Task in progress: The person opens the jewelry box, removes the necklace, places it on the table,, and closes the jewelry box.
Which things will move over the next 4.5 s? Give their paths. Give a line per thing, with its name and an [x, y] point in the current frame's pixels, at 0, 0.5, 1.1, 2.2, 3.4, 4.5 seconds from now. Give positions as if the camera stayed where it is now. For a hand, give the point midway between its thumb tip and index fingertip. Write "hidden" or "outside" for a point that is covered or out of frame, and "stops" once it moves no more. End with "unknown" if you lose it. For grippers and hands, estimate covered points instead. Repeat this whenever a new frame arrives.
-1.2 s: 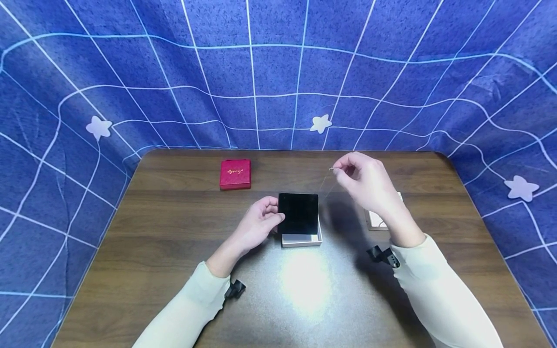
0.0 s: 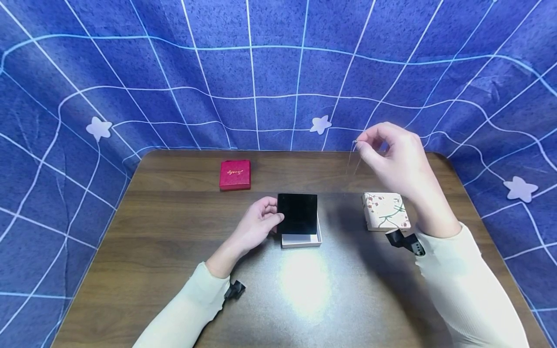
thin chain necklace: [352, 165] [346, 157] [335, 138] [329, 167] [329, 180] [331, 182]
right hand: [353, 143] [350, 132] [342, 112] [334, 159] [332, 195] [332, 217]

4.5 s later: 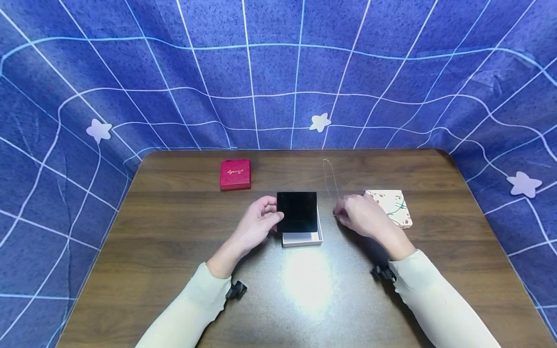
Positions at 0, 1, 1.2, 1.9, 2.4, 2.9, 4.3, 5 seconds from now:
black foam insert: [297, 212] [298, 211] [298, 211] [299, 209] [301, 210] [301, 211] [312, 216] [313, 219]
left hand: [277, 212] [277, 212] [278, 212] [279, 210] [280, 211] [279, 210] [281, 219] [282, 225]
right hand: [332, 215] [326, 214] [323, 210] [313, 202] [311, 208] [311, 210] [322, 214] [323, 217]

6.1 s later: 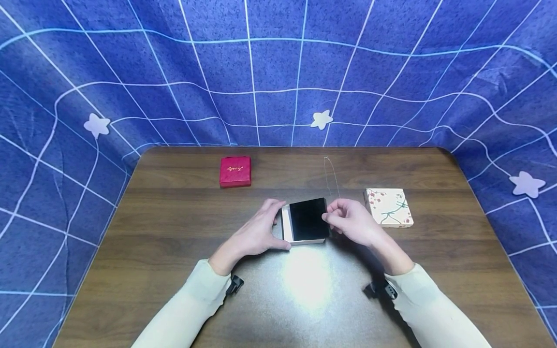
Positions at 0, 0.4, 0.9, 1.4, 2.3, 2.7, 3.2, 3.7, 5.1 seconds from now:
right hand: [319, 217] [313, 217] [312, 218] [313, 220] [310, 218] [306, 221] [306, 222] [302, 221] [298, 222]

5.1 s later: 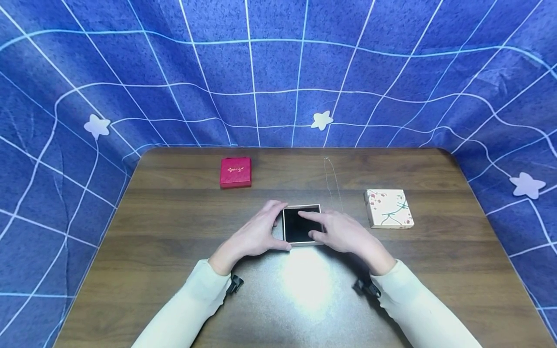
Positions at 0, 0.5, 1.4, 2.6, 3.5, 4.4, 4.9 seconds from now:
floral jewelry box lid: [389, 208] [389, 208] [389, 208] [388, 206] [341, 212] [307, 219] [305, 221]
right hand: [298, 223] [320, 210] [376, 205] [382, 208] [337, 212] [303, 221] [301, 222]

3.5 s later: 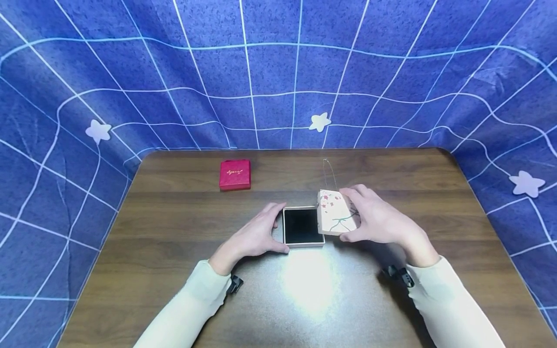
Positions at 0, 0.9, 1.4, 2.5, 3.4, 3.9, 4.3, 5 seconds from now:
floral jewelry box lid: [339, 213] [305, 221] stops
right hand: [336, 213] [301, 222] [299, 224] [299, 225] [305, 224] [311, 225] stops

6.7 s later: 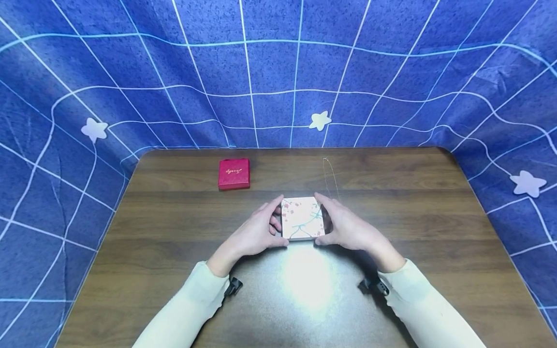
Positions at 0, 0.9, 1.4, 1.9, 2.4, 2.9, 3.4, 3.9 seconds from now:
white jewelry box base: [302, 240] [296, 209] [293, 191] [290, 184] stops
floral jewelry box lid: [302, 217] [296, 188] [293, 172] stops
left hand: [279, 219] [274, 195] [271, 178] stops
right hand: [310, 217] [305, 192] [301, 177] [299, 172] [299, 173] stops

